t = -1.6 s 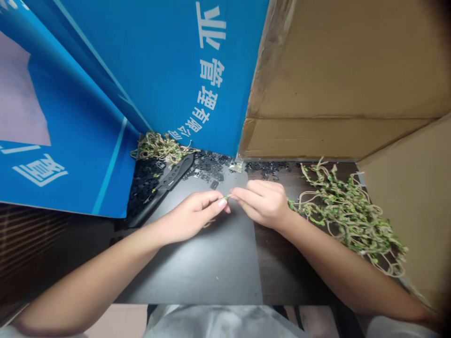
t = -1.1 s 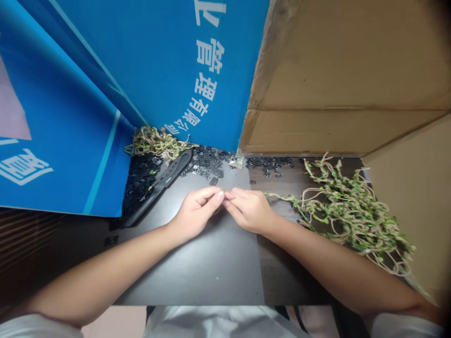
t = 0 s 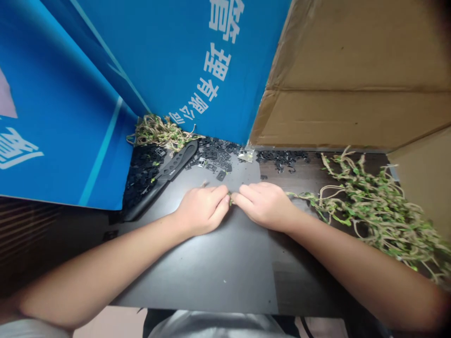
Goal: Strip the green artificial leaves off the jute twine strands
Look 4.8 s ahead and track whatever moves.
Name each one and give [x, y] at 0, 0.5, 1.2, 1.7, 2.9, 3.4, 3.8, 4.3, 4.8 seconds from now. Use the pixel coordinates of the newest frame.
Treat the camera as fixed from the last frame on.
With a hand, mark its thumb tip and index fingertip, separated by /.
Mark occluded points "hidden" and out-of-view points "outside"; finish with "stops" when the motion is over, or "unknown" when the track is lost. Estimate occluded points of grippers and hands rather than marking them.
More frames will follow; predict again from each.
jute twine strand with green leaves: [230, 198] [230, 203] [231, 200] [230, 202] [236, 187] [246, 195] [250, 192] [249, 187] [249, 183]
left hand: [227, 199]/[220, 207] [230, 207]/[223, 214] [233, 207]/[231, 212] [232, 207]/[229, 213] [224, 202]/[231, 210] [244, 201]/[244, 211] [246, 211]/[238, 224] [245, 207]/[247, 211] [235, 191]/[237, 209]
right hand: [237, 200]/[241, 202] [234, 204]/[236, 204] [234, 203]/[235, 203] [233, 204]/[236, 203] [249, 184]/[245, 181] [253, 192]/[248, 188] [258, 185]/[252, 182] [262, 179]/[256, 177] [271, 174]/[265, 176]

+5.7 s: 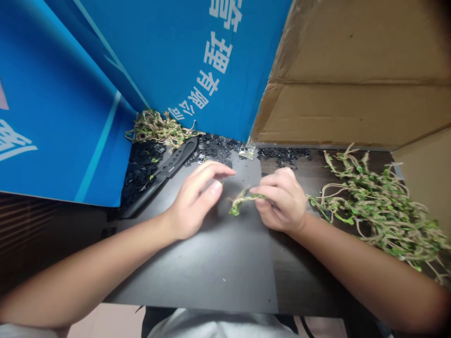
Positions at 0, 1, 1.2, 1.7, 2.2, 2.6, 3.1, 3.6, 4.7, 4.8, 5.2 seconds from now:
jute twine strand with green leaves: [245, 199] [229, 181] [230, 194] [235, 195] [235, 193] [235, 191] [234, 194] [238, 201] [239, 192] [240, 189] [237, 188]
left hand: [225, 185]/[238, 177] [229, 179]/[236, 194] [233, 185]/[237, 192] [236, 208]/[226, 216] [234, 201]/[231, 204] [234, 200]/[233, 199] [225, 196]/[228, 194] [229, 199]/[239, 194] [243, 197]/[233, 201] [241, 193]/[232, 198] [238, 197]/[233, 197]
right hand: [257, 199]/[252, 194] [236, 195]/[239, 195] [231, 212]/[239, 209] [238, 198]/[238, 198] [238, 196]/[241, 199] [239, 193]/[243, 198] [236, 199]/[240, 202] [240, 195]/[240, 191] stops

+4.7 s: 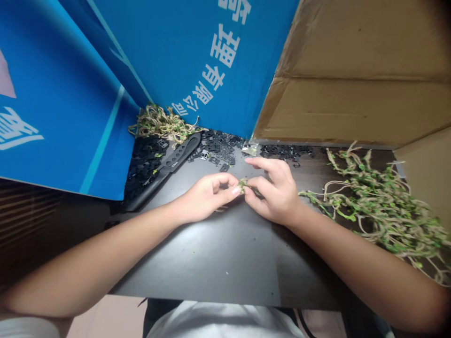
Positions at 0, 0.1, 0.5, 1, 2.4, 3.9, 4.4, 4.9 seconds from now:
jute twine strand with green leaves: [242, 186] [244, 183] [240, 183] [242, 195] [246, 197] [247, 198] [247, 196] [247, 200]
left hand: [247, 190]/[236, 195] [246, 186]/[235, 192] [242, 191]/[236, 191] [235, 197]/[234, 196] [236, 199]/[238, 201] [233, 196]/[233, 200] [232, 194]/[233, 198] [229, 191]/[231, 194]
right hand: [246, 187]/[249, 187] [248, 188]/[248, 185] [247, 189]/[246, 187] [249, 201]/[247, 204] [252, 204]/[254, 207] [256, 204]/[253, 205] [247, 203]/[246, 199] [257, 218]/[261, 222]

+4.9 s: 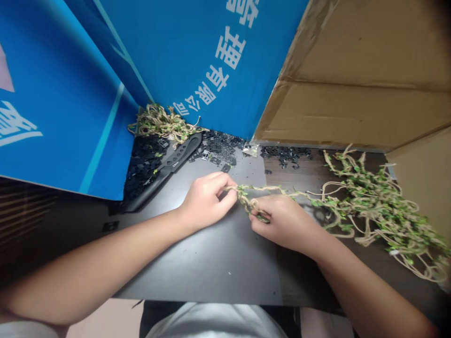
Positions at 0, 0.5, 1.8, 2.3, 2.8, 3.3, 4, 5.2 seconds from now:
jute twine strand with green leaves: [249, 200] [251, 192] [241, 199] [246, 204] [249, 209] [250, 208] [238, 205] [244, 206]
left hand: [231, 191]/[234, 194] [230, 188]/[230, 194] [224, 183]/[224, 190] [236, 195]/[235, 201] [238, 198]/[236, 204] [239, 198]/[236, 205] [241, 195]/[237, 196] [230, 186]/[231, 190]
right hand: [259, 218]/[263, 222] [258, 199]/[260, 210] [243, 247]/[269, 238] [249, 210]/[243, 208] [248, 207]/[250, 202] [243, 213]/[246, 193] [230, 222]/[234, 216] [252, 202]/[243, 204]

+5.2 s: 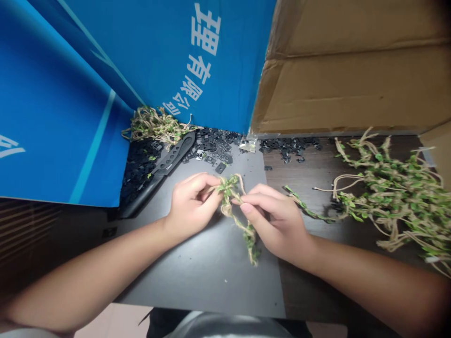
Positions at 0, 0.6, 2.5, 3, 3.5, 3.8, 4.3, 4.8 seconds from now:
jute twine strand with green leaves: [236, 210] [229, 218] [273, 194] [242, 206] [242, 202] [239, 204] [238, 204] [233, 211]
left hand: [221, 189]/[221, 193] [220, 187]/[222, 188] [215, 185]/[215, 192] [225, 200]/[221, 203] [226, 207]/[233, 193] [232, 204]/[234, 199] [229, 203]/[227, 206] [222, 204]/[212, 216]
right hand: [244, 207]/[235, 208] [240, 223]/[233, 224] unknown

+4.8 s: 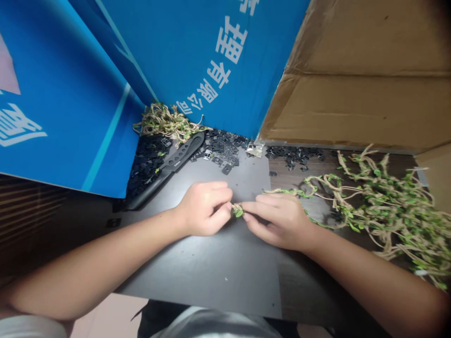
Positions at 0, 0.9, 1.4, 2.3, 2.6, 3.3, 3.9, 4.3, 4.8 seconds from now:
jute twine strand with green leaves: [239, 210] [237, 197] [244, 200] [243, 199] [246, 197] [243, 192] [243, 200] [246, 211] [240, 208]
left hand: [229, 204]/[219, 214] [206, 187]/[197, 196] [240, 216]/[256, 192] [230, 203]/[234, 211] [244, 207]/[246, 215] [241, 201]/[252, 198] [240, 207]/[233, 214] [242, 216]/[234, 223] [240, 215]/[239, 216]
right hand: [247, 213]/[240, 209] [251, 204]/[247, 204] [246, 206]/[242, 204] [253, 200]/[252, 200] [252, 194]/[249, 194] [244, 207]/[246, 207] [245, 206]/[251, 209] [242, 212]/[247, 211] [243, 212]/[246, 211]

